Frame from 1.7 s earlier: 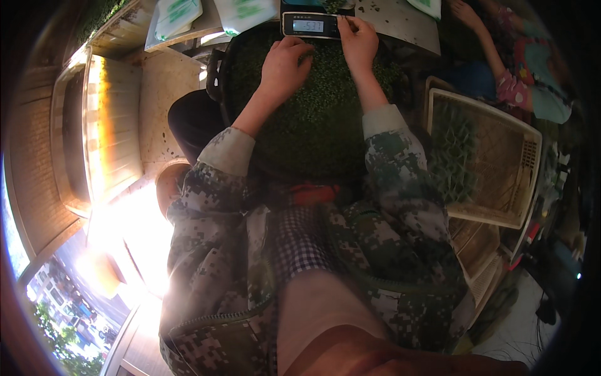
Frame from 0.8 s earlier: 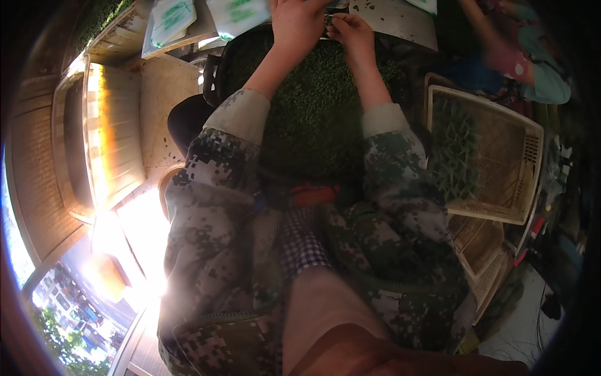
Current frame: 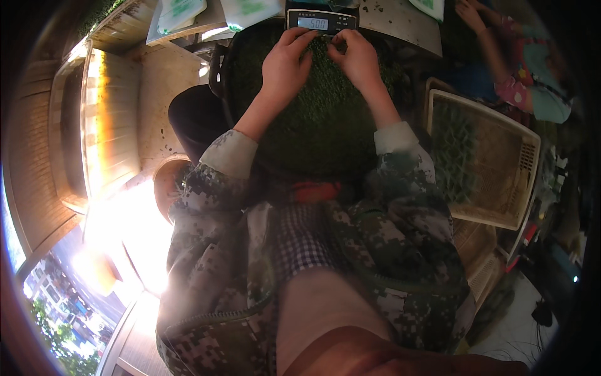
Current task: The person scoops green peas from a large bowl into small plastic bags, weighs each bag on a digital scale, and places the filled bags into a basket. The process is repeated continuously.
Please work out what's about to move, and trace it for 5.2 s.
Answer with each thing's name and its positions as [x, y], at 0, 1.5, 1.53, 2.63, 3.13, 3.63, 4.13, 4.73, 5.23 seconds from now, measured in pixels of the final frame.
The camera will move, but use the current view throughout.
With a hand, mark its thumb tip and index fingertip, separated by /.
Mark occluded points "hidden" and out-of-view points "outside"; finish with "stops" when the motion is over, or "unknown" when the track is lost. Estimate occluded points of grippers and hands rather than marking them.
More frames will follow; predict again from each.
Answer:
small clear plastic bag: [339, 2] [339, 2] [339, 2] outside [331, 58] [359, 97] [478, 144] hidden hidden
left hand: [311, 51]/[317, 39] [313, 74]/[318, 70] [315, 75]/[320, 71] [321, 84]/[326, 62] [328, 78]/[328, 49] [348, 107]/[361, 81] [385, 122]/[398, 95] [248, 20]/[235, 26] [242, 18]/[246, 14]
right hand: [328, 47]/[337, 43] [354, 22]/[354, 11] [352, 25]/[353, 15] outside [352, 87]/[344, 60] [351, 125]/[353, 97] [477, 150]/[478, 149] [461, 149]/[469, 144] [385, 83]/[385, 75]

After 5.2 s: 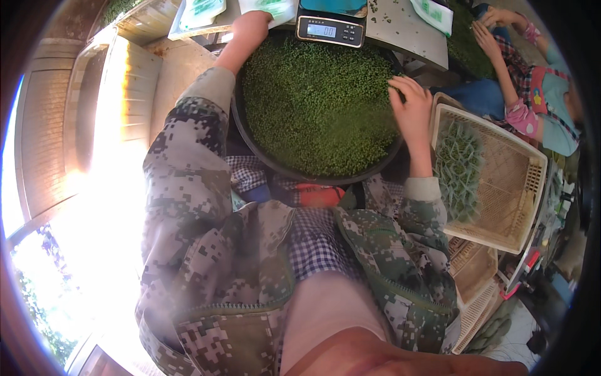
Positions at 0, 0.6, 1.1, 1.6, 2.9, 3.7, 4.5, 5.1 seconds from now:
small clear plastic bag: hidden [342, 80] [315, 65] [297, 61] [338, 83] hidden hidden hidden
left hand: [266, 23]/[270, 19] [326, 66]/[331, 63] [303, 65]/[309, 54] [284, 64]/[290, 52] [339, 94]/[343, 90] outside [348, 94]/[348, 90] [321, 82]/[326, 78]
right hand: [394, 92]/[394, 84] [374, 86]/[364, 89] [353, 91]/[363, 84] [305, 126]/[306, 114] [355, 91]/[366, 69] [361, 100]/[358, 96] [341, 100]/[349, 91] [362, 85]/[365, 74]

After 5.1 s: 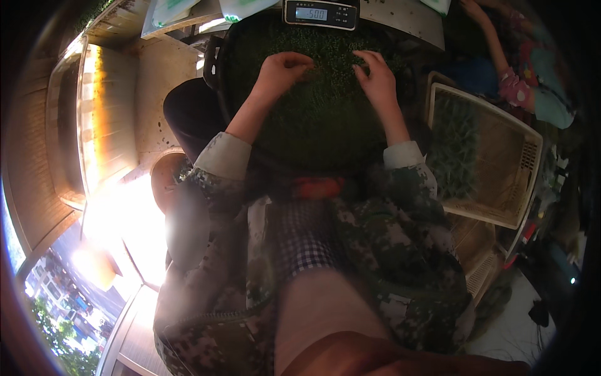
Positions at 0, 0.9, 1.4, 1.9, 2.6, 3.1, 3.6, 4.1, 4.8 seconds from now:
left hand: [305, 69]/[310, 64] [321, 66]/[323, 62] [315, 42]/[315, 38] [305, 54]/[300, 51] [222, 90]/[222, 87] [157, 139]/[155, 147] [258, 30]/[259, 22] outside outside
right hand: [350, 68]/[352, 55] [344, 69]/[347, 65] [340, 42]/[340, 43] [345, 52]/[349, 52] [354, 24]/[352, 16] [354, 37]/[353, 29] [344, 6]/outside stops

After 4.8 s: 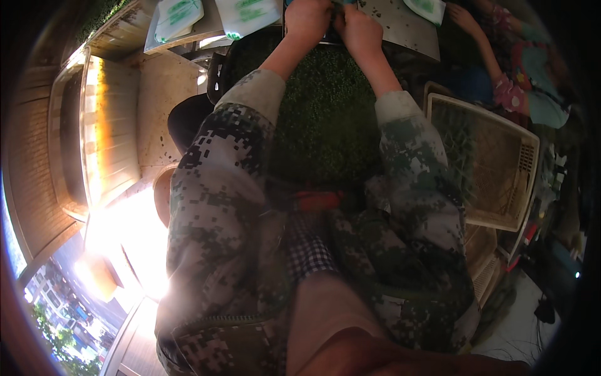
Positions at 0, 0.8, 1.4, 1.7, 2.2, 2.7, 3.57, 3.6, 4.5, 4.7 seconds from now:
small clear plastic bag: [338, 6] [330, 4] [330, 4] [330, 4] [330, 4] [321, 46] [400, 119] [415, 123] hidden hidden
left hand: [326, 10]/[327, 8] [306, 77]/[309, 68] [305, 66]/[310, 54] [323, 32]/[330, 9] [312, 39]/[323, 17] [315, 58]/[310, 26] [394, 127]/[416, 105] [394, 127]/[415, 103] [250, 30]/[233, 32] [247, 29]/[244, 27]
right hand: [338, 18]/[340, 13] [342, 62]/[347, 63] [347, 31]/[349, 28] [337, 15]/[342, 13] [343, 45]/[350, 34] [334, 24]/[329, 22] [418, 124]/[424, 114] [435, 130]/[440, 123] [421, 115]/[425, 105] [398, 102]/[399, 95]

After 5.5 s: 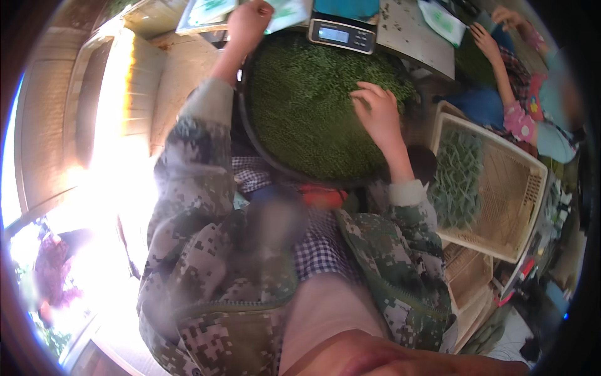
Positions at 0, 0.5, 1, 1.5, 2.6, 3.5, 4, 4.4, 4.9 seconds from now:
small clear plastic bag: hidden [333, 79] [273, 60] [285, 61] hidden [347, 93] [327, 87] [341, 90] [332, 81]
left hand: [273, 15]/[269, 12] [314, 76]/[318, 72] [264, 62]/[266, 49] [278, 75]/[279, 60] [347, 97]/[350, 88] [336, 94]/[341, 87] [344, 97]/[344, 93] [334, 80]/[337, 73] [338, 85]/[343, 79]
right hand: [356, 101]/[354, 95] [362, 86]/[355, 92] [308, 70]/[312, 65] [326, 116]/[329, 91] [402, 81]/[390, 69] [351, 92]/[357, 82] [353, 105]/[364, 86] [357, 94]/[358, 85] [355, 97]/[355, 86]

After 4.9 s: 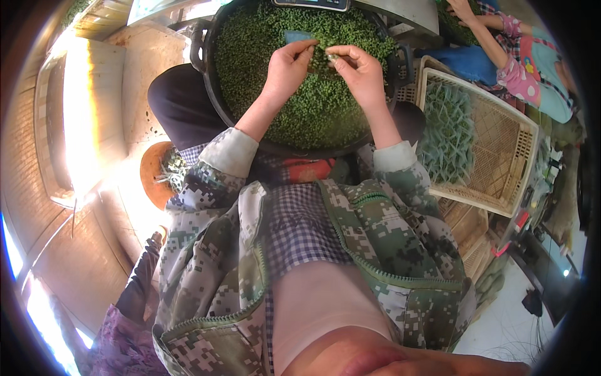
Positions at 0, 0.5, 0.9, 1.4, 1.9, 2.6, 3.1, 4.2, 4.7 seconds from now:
small clear plastic bag: [304, 44] [315, 43] [321, 51] [324, 54] [324, 59] outside outside hidden hidden
left hand: [312, 47]/[316, 40] [331, 65]/[339, 56] [310, 44]/[315, 50] [322, 55]/[327, 53] [317, 52]/[318, 44] outside [296, 27]/[296, 16] [290, 39]/[291, 30] [289, 42]/[289, 35]
right hand: [332, 58]/[330, 46] [330, 60]/[338, 53] [338, 58]/[336, 47] [337, 62]/[338, 56] [333, 63]/[334, 46] [346, 56]/[343, 52] [337, 38]/[335, 32] [336, 52]/[337, 45] [336, 3]/outside

